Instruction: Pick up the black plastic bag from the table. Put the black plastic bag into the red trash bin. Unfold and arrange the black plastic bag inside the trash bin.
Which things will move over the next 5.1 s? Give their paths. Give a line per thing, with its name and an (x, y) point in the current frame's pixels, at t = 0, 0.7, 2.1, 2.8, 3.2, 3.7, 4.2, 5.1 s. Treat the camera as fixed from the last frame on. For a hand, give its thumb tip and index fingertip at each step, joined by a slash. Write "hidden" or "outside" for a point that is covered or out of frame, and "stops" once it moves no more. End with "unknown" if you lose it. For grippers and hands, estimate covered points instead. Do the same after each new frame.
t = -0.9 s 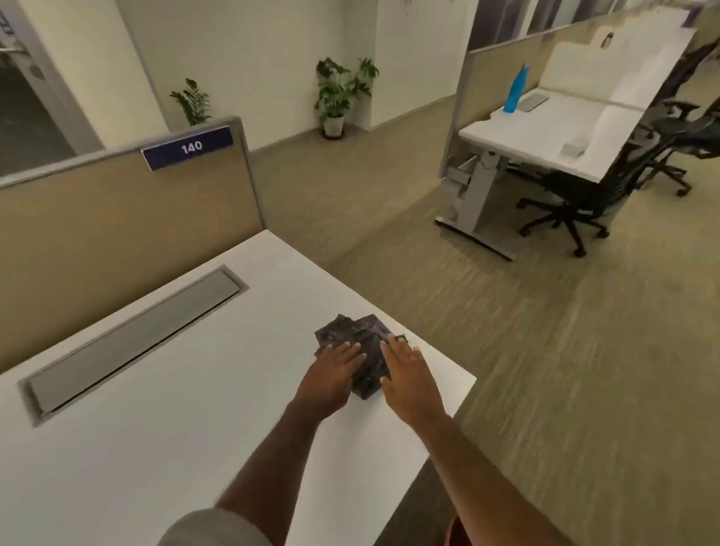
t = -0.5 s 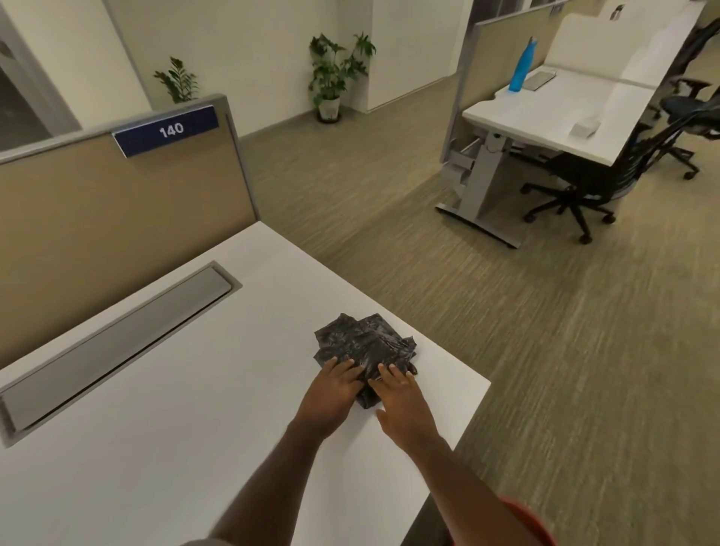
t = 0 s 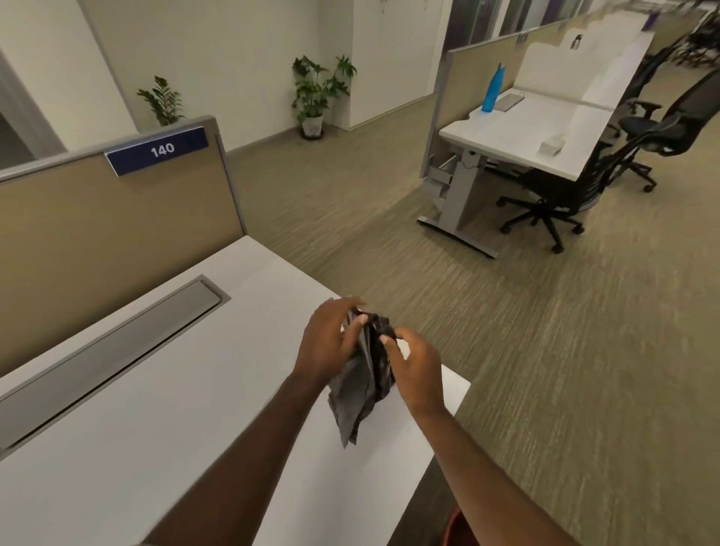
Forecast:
black plastic bag: (362, 371) (599, 445) outside outside outside (496, 539) outside outside
left hand: (360, 313)/(364, 303) outside/(599, 452) (523, 516)/(512, 521) (501, 527)/(497, 518) (477, 498)/(471, 507) (460, 492)/(458, 498) (451, 522)/(442, 531) (452, 545)/(452, 539)
right hand: (386, 336)/(385, 339) (650, 400)/(633, 403) (542, 522)/(533, 520) outside/(537, 540) (553, 545)/outside outside outside outside

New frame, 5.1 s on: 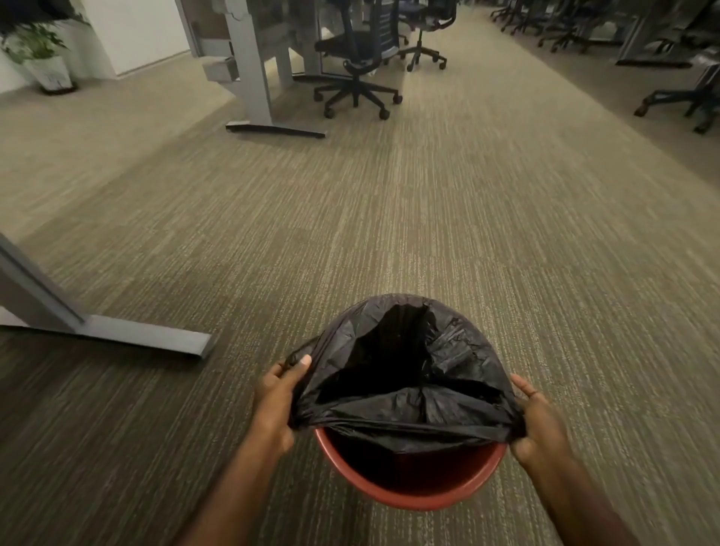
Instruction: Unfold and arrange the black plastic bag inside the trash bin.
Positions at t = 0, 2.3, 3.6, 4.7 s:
black plastic bag: (405, 374) (397, 386) (398, 396) (215, 335)
red trash bin: (409, 439) (409, 439) (404, 416) (236, 370)
left hand: (310, 359)/(314, 359) (368, 478)/(360, 472) (316, 373)/(294, 378) (129, 358)/(120, 372)
right hand: (512, 405)/(506, 381) (373, 406)/(370, 388) (486, 386)/(494, 365) (285, 303)/(287, 304)

